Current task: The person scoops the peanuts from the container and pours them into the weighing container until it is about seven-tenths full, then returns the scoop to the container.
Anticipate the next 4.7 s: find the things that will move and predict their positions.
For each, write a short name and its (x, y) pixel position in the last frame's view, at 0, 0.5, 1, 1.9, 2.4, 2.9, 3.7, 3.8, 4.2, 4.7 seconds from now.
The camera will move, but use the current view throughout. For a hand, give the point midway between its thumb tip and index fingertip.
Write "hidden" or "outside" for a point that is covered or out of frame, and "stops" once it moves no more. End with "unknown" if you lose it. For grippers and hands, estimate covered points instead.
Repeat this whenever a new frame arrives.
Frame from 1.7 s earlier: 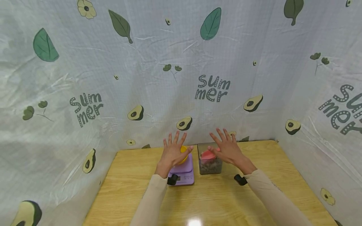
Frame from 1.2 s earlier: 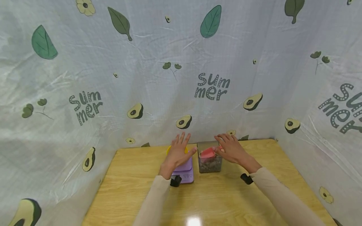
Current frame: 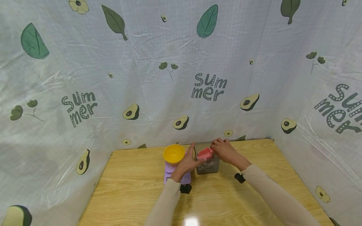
pink plastic scoop: (205, 154) (206, 149) (210, 149) (210, 149) (211, 148) (211, 150) (210, 152) stops

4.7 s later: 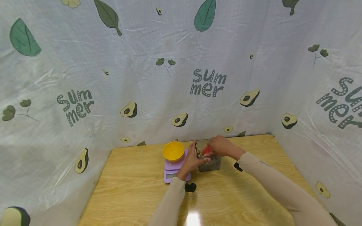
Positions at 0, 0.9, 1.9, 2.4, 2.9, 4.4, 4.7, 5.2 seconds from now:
pink plastic scoop: (207, 151) (209, 148) (208, 149) (207, 149) (205, 147) (197, 138) (187, 139) (179, 145)
right hand: (208, 152) (210, 147) (209, 151) (209, 151) (207, 149) (201, 140) (190, 141) (180, 144)

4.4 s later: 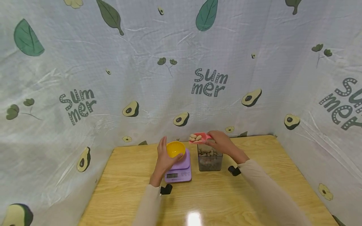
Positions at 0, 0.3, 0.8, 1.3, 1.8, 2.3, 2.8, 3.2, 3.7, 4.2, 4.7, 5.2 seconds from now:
pink plastic scoop: (199, 138) (189, 139) (180, 145) (180, 144) (192, 138) (211, 138) (214, 146) (215, 148) (211, 151) (211, 152) (209, 151) (208, 152)
left hand: (173, 145) (169, 151) (169, 152) (169, 152) (171, 147) (193, 146) (201, 148) stops
right hand: (202, 140) (191, 141) (181, 144) (182, 143) (196, 139) (214, 142) (218, 147) (216, 147) (211, 150) (213, 152) (210, 150) (210, 152)

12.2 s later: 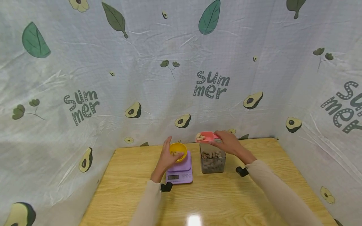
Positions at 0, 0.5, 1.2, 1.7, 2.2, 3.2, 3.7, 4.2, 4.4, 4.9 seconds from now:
pink plastic scoop: (206, 137) (192, 138) (183, 144) (181, 145) (194, 141) (215, 147) (217, 148) (215, 151) stops
left hand: (176, 144) (169, 152) (169, 154) (169, 153) (170, 147) (203, 150) stops
right hand: (209, 141) (194, 141) (184, 145) (183, 145) (198, 143) (217, 147) (216, 148) (215, 151) stops

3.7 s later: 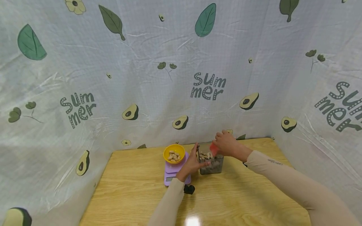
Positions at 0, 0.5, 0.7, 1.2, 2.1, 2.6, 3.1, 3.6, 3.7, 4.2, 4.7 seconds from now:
pink plastic scoop: (214, 149) (213, 152) (213, 152) (211, 153) (211, 154) (209, 154) (210, 154) (208, 154) (209, 154) (208, 151) (206, 149)
right hand: (214, 148) (213, 152) (212, 152) (211, 154) (212, 155) (209, 154) (210, 157) (209, 156) (209, 156) (209, 153) (208, 151)

